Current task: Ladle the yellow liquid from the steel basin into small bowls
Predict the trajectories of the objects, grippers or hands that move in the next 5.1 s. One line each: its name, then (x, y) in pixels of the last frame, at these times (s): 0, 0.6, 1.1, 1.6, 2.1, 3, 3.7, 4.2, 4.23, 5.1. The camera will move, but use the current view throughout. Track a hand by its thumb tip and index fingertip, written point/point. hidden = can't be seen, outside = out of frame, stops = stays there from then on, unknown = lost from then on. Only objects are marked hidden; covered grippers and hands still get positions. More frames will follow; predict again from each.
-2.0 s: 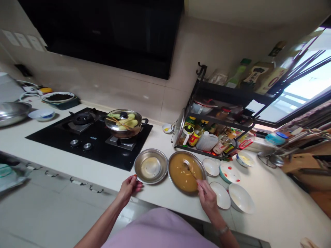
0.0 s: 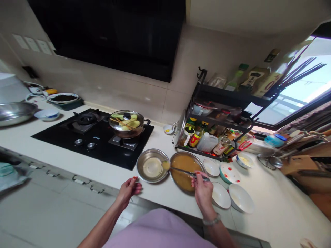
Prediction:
long-handled steel ladle: (185, 172) (187, 170) (195, 173) (194, 172) (174, 170) (197, 181) (199, 175) (179, 168) (178, 168) (196, 173)
right hand: (197, 171)/(196, 172) (195, 181)/(191, 176) (206, 176)/(206, 176) (206, 174)/(206, 174) (184, 176)/(181, 173) (208, 180)/(206, 180) (213, 175)/(213, 176) (191, 167)/(189, 168) (189, 167)/(187, 167) (204, 177)/(203, 176)

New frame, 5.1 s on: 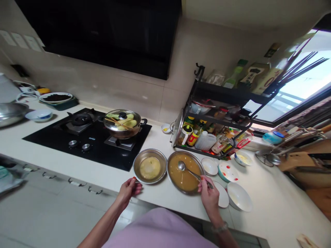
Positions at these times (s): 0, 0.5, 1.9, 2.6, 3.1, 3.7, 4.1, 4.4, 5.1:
long-handled steel ladle: (193, 174) (198, 177) (172, 173) (197, 179) (195, 174) (172, 169) (190, 175) (193, 184) (196, 178)
right hand: (202, 178)/(201, 176) (210, 177)/(210, 179) (187, 168)/(187, 172) (208, 180)/(207, 180) (208, 175)/(208, 176) (181, 177)/(178, 174) (197, 186)/(194, 182) (200, 193)/(196, 190) (203, 187)/(201, 184)

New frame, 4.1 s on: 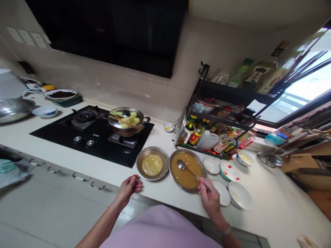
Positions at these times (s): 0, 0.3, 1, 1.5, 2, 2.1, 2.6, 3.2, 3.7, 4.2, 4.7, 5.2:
long-handled steel ladle: (192, 173) (196, 182) (198, 176) (197, 179) (201, 177) (199, 176) (179, 168) (191, 168) (198, 176) (198, 172) (197, 168) (183, 164)
right hand: (200, 183)/(197, 179) (202, 190)/(199, 188) (206, 185)/(203, 182) (209, 179)/(208, 181) (214, 178)/(214, 180) (213, 177)/(213, 179) (191, 170)/(189, 169) (200, 175)/(198, 172) (211, 179)/(210, 180) (211, 174)/(210, 175) (210, 169)/(210, 170) (195, 164)/(195, 165)

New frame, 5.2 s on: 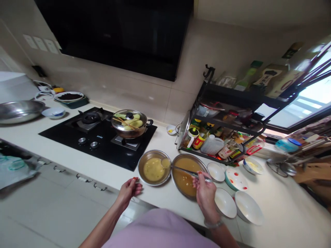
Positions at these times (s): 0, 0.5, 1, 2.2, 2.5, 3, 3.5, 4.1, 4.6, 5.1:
long-handled steel ladle: (185, 171) (183, 172) (199, 183) (180, 172) (183, 173) (192, 182) (200, 180) (193, 176) (183, 174) (197, 185)
right hand: (198, 172)/(198, 172) (195, 185)/(191, 181) (211, 187)/(209, 186) (193, 176)/(191, 175) (191, 187)/(188, 182) (199, 185)/(197, 182) (213, 183)/(214, 184) (208, 179)/(208, 179) (192, 187)/(188, 182) (205, 193)/(203, 190)

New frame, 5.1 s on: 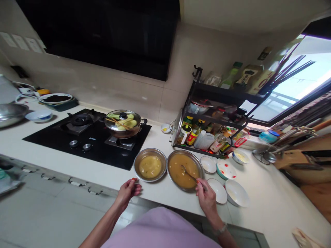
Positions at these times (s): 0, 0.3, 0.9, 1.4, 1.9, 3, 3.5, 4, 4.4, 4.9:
long-handled steel ladle: (191, 176) (197, 179) (198, 175) (177, 167) (181, 165) (197, 175) (185, 169) (177, 169) (188, 177) (197, 179)
right hand: (198, 182)/(197, 180) (208, 178)/(208, 180) (210, 175)/(211, 177) (189, 167)/(188, 168) (194, 170)/(192, 169) (210, 176)/(210, 177) (197, 169)/(198, 170) (185, 181)/(182, 176) (198, 182)/(196, 180) (210, 180)/(210, 181)

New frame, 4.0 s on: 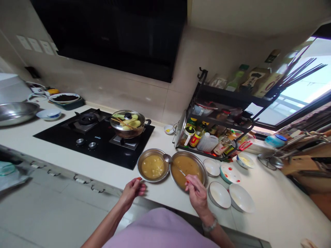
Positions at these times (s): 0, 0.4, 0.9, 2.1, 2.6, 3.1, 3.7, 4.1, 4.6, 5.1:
long-handled steel ladle: (180, 170) (192, 179) (201, 182) (181, 171) (196, 181) (197, 181) (175, 172) (190, 174) (199, 182) (206, 177)
left hand: (140, 179)/(142, 179) (142, 179)/(143, 180) (142, 179)/(143, 180) (139, 180)/(142, 180) (142, 181)/(144, 181) (144, 177)/(143, 181) (145, 176)/(142, 180) stops
right hand: (189, 183)/(185, 178) (201, 185)/(199, 182) (213, 183)/(214, 184) (190, 183)/(187, 178) (205, 185)/(204, 183) (210, 184)/(210, 185) (184, 178)/(182, 176) (197, 185)/(195, 180) (213, 183)/(210, 183) (218, 176)/(215, 176)

